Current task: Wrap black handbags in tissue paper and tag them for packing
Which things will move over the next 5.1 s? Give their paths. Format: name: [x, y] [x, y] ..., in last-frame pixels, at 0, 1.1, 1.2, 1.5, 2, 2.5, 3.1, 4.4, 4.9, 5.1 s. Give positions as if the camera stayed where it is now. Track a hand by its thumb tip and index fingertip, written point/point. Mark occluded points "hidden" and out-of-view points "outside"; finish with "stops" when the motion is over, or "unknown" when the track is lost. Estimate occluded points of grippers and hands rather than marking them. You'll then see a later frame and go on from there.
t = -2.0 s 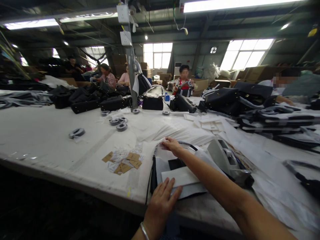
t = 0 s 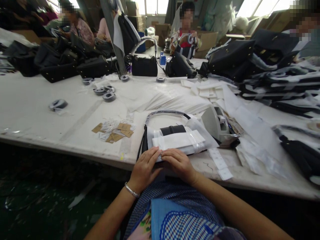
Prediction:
long white tissue strip: [160, 148] [159, 163] [158, 169] [160, 172] [163, 171] [161, 154] [159, 152] [159, 147] stops
left hand: [162, 166]/[161, 151] [157, 159]/[164, 153] stops
right hand: [166, 161]/[161, 160] [161, 174]/[156, 173] [162, 177]/[157, 176] [164, 185]/[159, 184] [170, 173]/[162, 174] [161, 149]/[161, 149] [160, 147]/[164, 147] unknown

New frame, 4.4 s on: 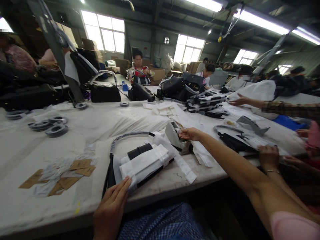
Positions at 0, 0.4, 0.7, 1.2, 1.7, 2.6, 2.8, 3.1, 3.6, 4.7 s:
black handbag with wrapped handle: [142, 162] [143, 163] [143, 163] [143, 164] [143, 163] [142, 167] [142, 169] [143, 168] [144, 168] [142, 165]
long white tissue strip: [129, 175] [129, 175] [129, 175] [129, 176] [129, 176] [131, 183] [130, 183] [131, 181] [131, 183] [129, 175]
left hand: [127, 191]/[131, 178] [127, 191]/[131, 177] [127, 191]/[131, 178] [127, 191]/[130, 178] [126, 190]/[130, 179] [123, 192]/[127, 178] [122, 191]/[124, 176] [124, 191]/[131, 181] stops

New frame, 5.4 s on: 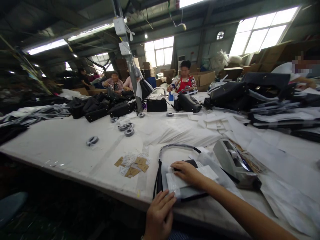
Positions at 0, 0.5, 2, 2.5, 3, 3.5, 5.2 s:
black handbag with wrapped handle: [186, 181] [187, 179] [195, 156] [197, 152] [195, 154] [187, 163] hidden
coiled strap in plastic wrap: [92, 141] [92, 141] [92, 141] [92, 141] [92, 141] [92, 141] [135, 135]
bunch of coiled straps: [126, 129] [126, 129] hidden hidden [198, 115] [289, 130] [289, 130]
left hand: [166, 207]/[176, 200] [160, 173]/[156, 168] unknown
right hand: [174, 172]/[169, 167] [207, 165]/[212, 156] [201, 152]/[200, 148] [201, 147]/[200, 142] [206, 154]/[205, 145] [207, 158]/[205, 151] unknown

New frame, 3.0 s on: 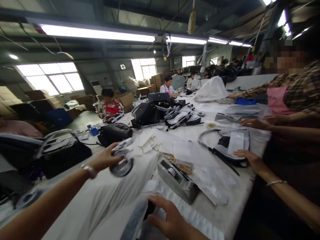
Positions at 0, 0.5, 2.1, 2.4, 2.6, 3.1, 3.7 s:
black handbag with wrapped handle: [140, 223] outside hidden outside outside outside outside
bunch of coiled straps: [122, 159] [185, 133] stops
left hand: [118, 165]/[114, 154] [148, 140]/[148, 134] outside outside outside outside outside
right hand: [149, 223]/[145, 202] [154, 219]/[150, 202] unknown

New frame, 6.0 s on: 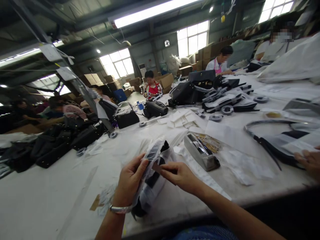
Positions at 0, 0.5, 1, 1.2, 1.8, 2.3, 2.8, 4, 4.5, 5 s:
black handbag with wrapped handle: [150, 183] [155, 181] [153, 184] [152, 183] [155, 181] [154, 180] [155, 176] stops
short paper band: [159, 169] [155, 165] [147, 160] [143, 158] [151, 169] [149, 168] [148, 164] [147, 166] [147, 165] [150, 165]
left hand: [148, 161]/[148, 153] [150, 166]/[153, 157] [149, 163]/[125, 149] [149, 164]/[133, 149] [150, 166]/[148, 160] [149, 171]/[149, 164] [148, 176]/[144, 160] [149, 169]/[142, 162] [148, 169]/[141, 162] [151, 168]/[144, 161]
right hand: [160, 171]/[157, 173] [156, 162]/[148, 166] [154, 162]/[150, 166] [154, 162]/[148, 165] [153, 167]/[151, 164] [150, 166]/[153, 168] [149, 167]/[149, 168] [204, 146]/[203, 151] [213, 162]/[212, 164] [194, 170]/[193, 171]

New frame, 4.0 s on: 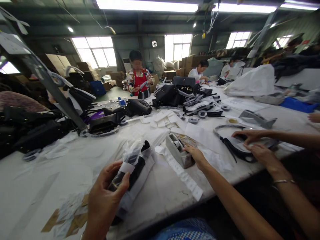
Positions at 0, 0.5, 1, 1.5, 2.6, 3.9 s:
black handbag with wrapped handle: [134, 177] [134, 177] [134, 179] [129, 183] [128, 179] [116, 181]
short paper band: [127, 168] [127, 168] [130, 167] [130, 169] [131, 172] [135, 169]
left hand: [129, 172]/[121, 164] [129, 171]/[120, 164] [132, 170]/[123, 163] [132, 174]/[124, 166] [131, 178]/[128, 171] [78, 189]/[76, 188]
right hand: [184, 145]/[182, 150] [191, 160]/[189, 162] [175, 169]/[173, 170] [133, 172]/[134, 178] [133, 175]/[130, 174] [138, 168]/[134, 167]

